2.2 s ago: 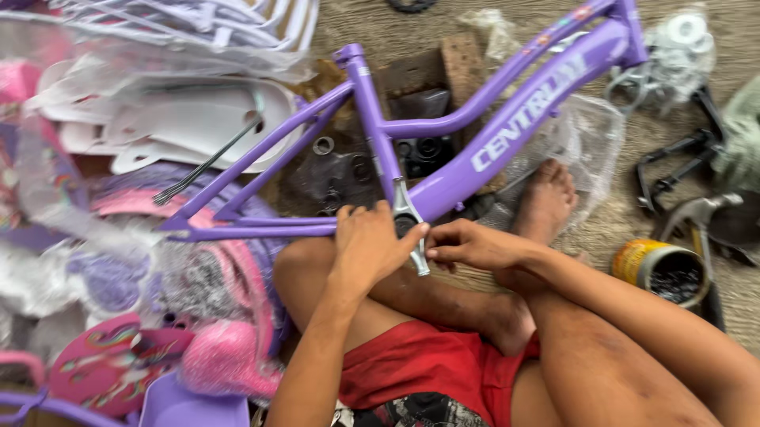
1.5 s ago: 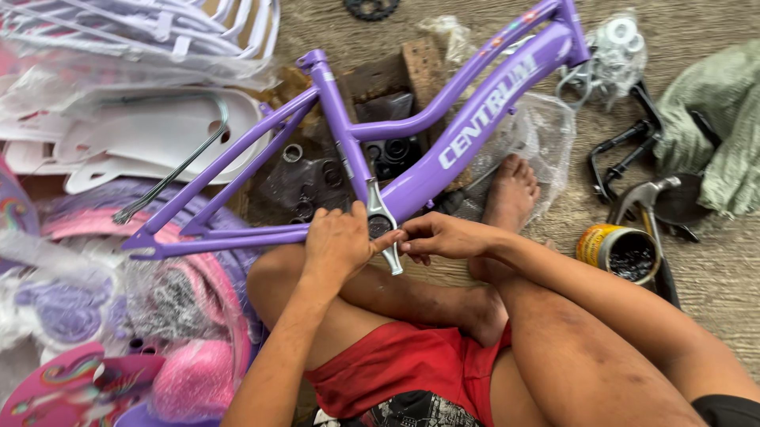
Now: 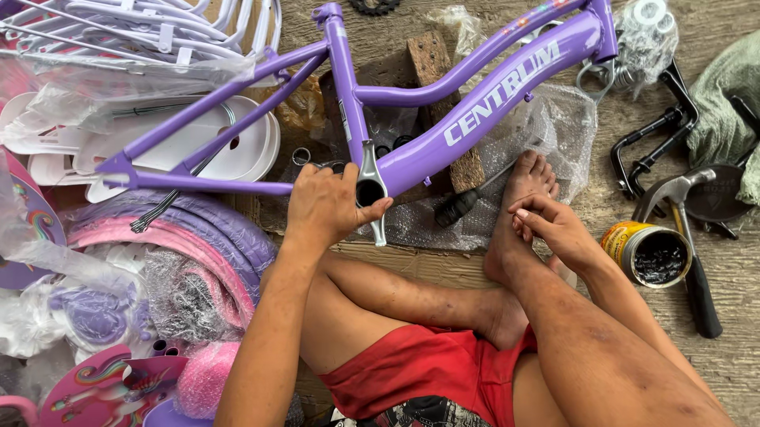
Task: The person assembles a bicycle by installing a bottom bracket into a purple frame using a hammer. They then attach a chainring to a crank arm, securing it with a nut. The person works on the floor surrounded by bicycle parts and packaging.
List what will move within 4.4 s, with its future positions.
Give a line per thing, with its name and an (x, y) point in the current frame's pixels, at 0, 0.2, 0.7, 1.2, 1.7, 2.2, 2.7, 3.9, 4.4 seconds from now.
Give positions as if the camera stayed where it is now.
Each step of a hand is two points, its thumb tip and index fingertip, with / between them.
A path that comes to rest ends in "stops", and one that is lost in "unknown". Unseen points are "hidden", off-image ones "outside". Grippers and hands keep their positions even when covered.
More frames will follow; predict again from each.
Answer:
purple bicycle frame: (349, 95) (350, 92) (351, 87) (348, 85) (362, 83) (358, 75) (352, 75) stops
claw hammer: (689, 247) (689, 247) (689, 247) (707, 234) (703, 213) (684, 138) (443, 208) (364, 244) (325, 255)
silver winged ring bracket: (370, 192) (368, 187) (370, 185) (374, 183) (380, 178) (381, 171) (373, 171) (379, 164) (379, 164)
left hand: (394, 204)/(347, 188) (391, 201)/(345, 184) (386, 199)/(344, 180) (216, 167)/(129, 180) (230, 156)/(228, 181) (240, 158)/(229, 176) (234, 151)/(222, 163) (240, 136)/(222, 155) (241, 137)/(229, 153)
right hand: (521, 216)/(511, 214) (520, 215)/(510, 212) (558, 203)/(549, 197) (698, 244)/(712, 217) (704, 212)/(725, 225) (704, 159)/(712, 169) (522, 203)/(517, 176) (491, 208)/(462, 182) (468, 203)/(435, 174)

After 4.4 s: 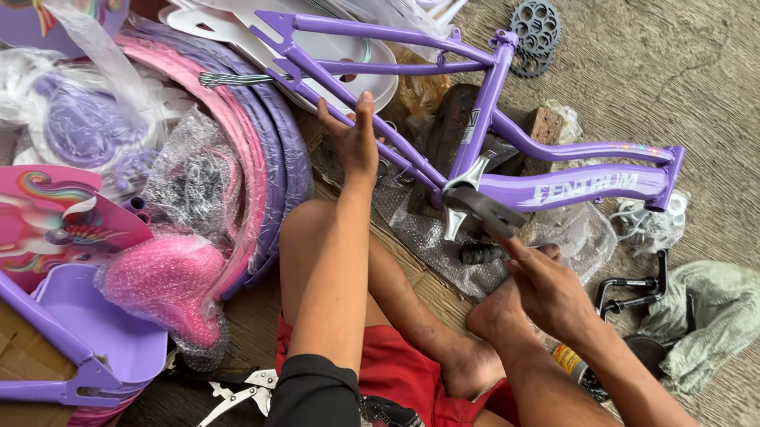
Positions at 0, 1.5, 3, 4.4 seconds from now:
claw hammer: (508, 242) (529, 229) (504, 230) (514, 251)
left hand: (367, 98)/(322, 99) (362, 101)/(320, 101) (361, 103)/(322, 102) (347, 116)/(316, 112)
right hand: (512, 270)/(508, 232) (526, 262)/(527, 219) (510, 262)/(503, 218) (518, 289)/(509, 242)

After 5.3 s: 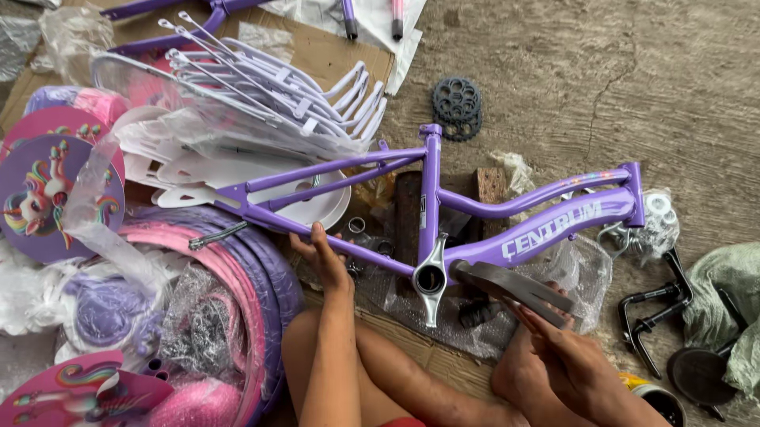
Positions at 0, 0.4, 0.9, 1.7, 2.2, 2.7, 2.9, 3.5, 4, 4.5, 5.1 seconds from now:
claw hammer: (534, 318) (530, 332) (530, 332) (495, 293) (506, 295) (522, 303) (535, 322) (491, 313) (482, 306) (503, 284) (587, 327)
silver winged ring bracket: (430, 279) (430, 279) (430, 279) (430, 279) (430, 279) (430, 279) (430, 279) (430, 279) (430, 279) (430, 279) (448, 273)
left hand: (316, 227)/(295, 227) (316, 225)/(294, 225) (319, 226)/(297, 226) (317, 222)/(292, 221) (319, 226)/(295, 225) (321, 227)/(298, 226) (321, 228)/(300, 225) (322, 228)/(299, 226) (324, 227)/(299, 226) (328, 224)/(303, 224) (467, 284)/(429, 231)
right hand: (535, 344)/(521, 307) (537, 362)/(521, 324) (532, 349)/(518, 323) (514, 320)/(487, 281) (527, 326)/(503, 292) (538, 335)/(519, 296) (539, 343)/(517, 309) (524, 341)/(486, 299) (517, 336)/(480, 296) (522, 316)/(499, 276) (560, 278)/(566, 281)

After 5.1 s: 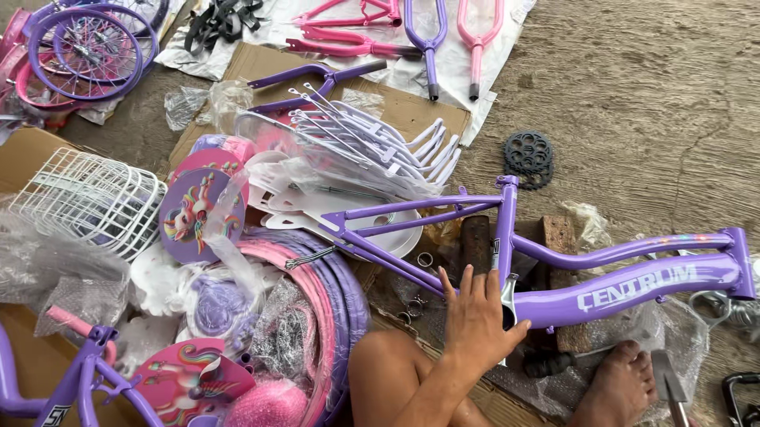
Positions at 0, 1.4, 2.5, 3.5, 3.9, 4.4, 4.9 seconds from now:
claw hammer: (674, 403) (624, 342) (591, 332) outside outside outside outside
left hand: (526, 326)/(490, 270) (395, 247)/(361, 235) (394, 247)/(363, 239) (529, 333)/(517, 283) (500, 365)/(505, 300) (507, 378)/(500, 290) (509, 355)/(517, 290)
right hand: (639, 340)/(648, 347) (592, 353)/(615, 347) (555, 341)/(584, 332) (639, 335)/(653, 344) (638, 374)/(635, 367) (635, 354)/(647, 363) (644, 372)/(641, 367)

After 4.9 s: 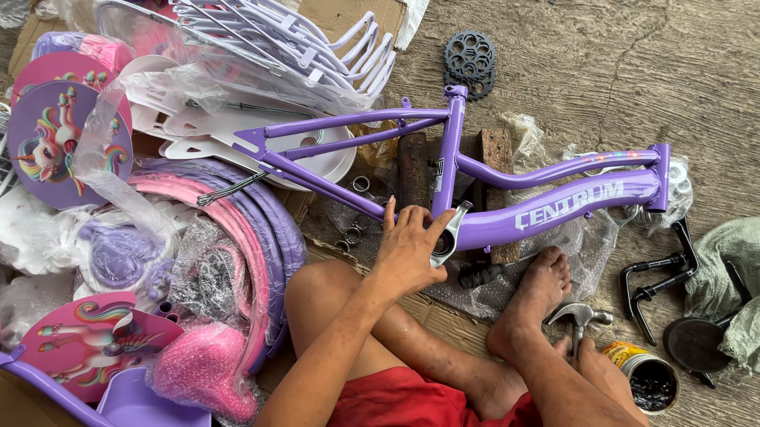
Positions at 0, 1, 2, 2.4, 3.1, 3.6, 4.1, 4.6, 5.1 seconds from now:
claw hammer: (577, 342) (577, 341) (555, 295) (534, 279) (550, 260) (536, 269) (507, 264) (508, 265) (519, 268)
left hand: (444, 270)/(452, 207) (453, 261)/(442, 212) (442, 256)/(440, 229) (444, 257)/(441, 231) (446, 255)/(443, 229) (445, 254)/(443, 227) (444, 254)/(438, 225) (445, 250)/(406, 209) (453, 255)/(409, 208)
right hand: (560, 272)/(557, 267) (565, 322)/(559, 304) (546, 298)/(536, 290) (528, 288)/(516, 270) (540, 276)/(532, 257) (531, 276)/(521, 254) (514, 278)/(506, 258) (505, 277)/(498, 266) (519, 284)/(509, 260)

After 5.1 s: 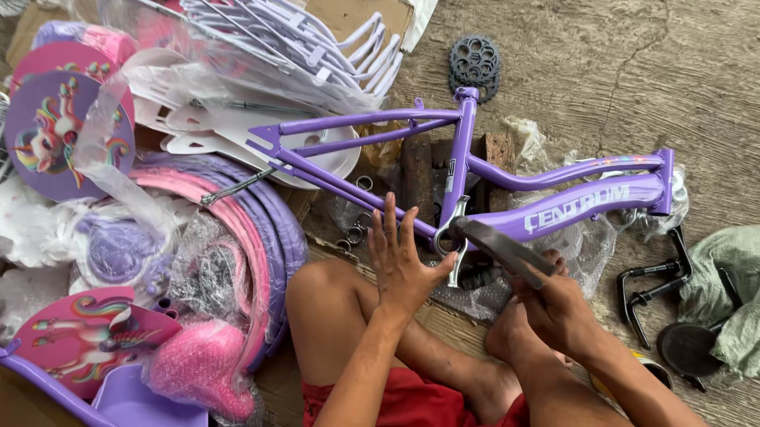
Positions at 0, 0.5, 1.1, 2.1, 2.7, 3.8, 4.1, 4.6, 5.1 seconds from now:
purple bicycle frame: (461, 161) (461, 160) (464, 163) (469, 167) (469, 166) (476, 173) (485, 181) stops
claw hammer: (520, 270) (516, 265) (513, 277) (508, 288) (585, 335) (577, 329) (578, 326) (604, 296) (513, 160)
left hand: (455, 257)/(412, 209) (462, 257)/(413, 209) (464, 275)/(418, 207) (420, 269)/(425, 214) (468, 289)/(445, 219) (448, 282)/(451, 215) (446, 288)/(454, 220) (448, 294)/(424, 213) (451, 292)/(428, 209)
right hand: (519, 286)/(510, 263) (514, 276)/(506, 257) (511, 288)/(502, 276) (520, 307)/(514, 294) (563, 323)/(572, 307) (555, 275)/(564, 275) (533, 278)/(542, 275) (603, 315)/(608, 305) (490, 183)/(459, 164)

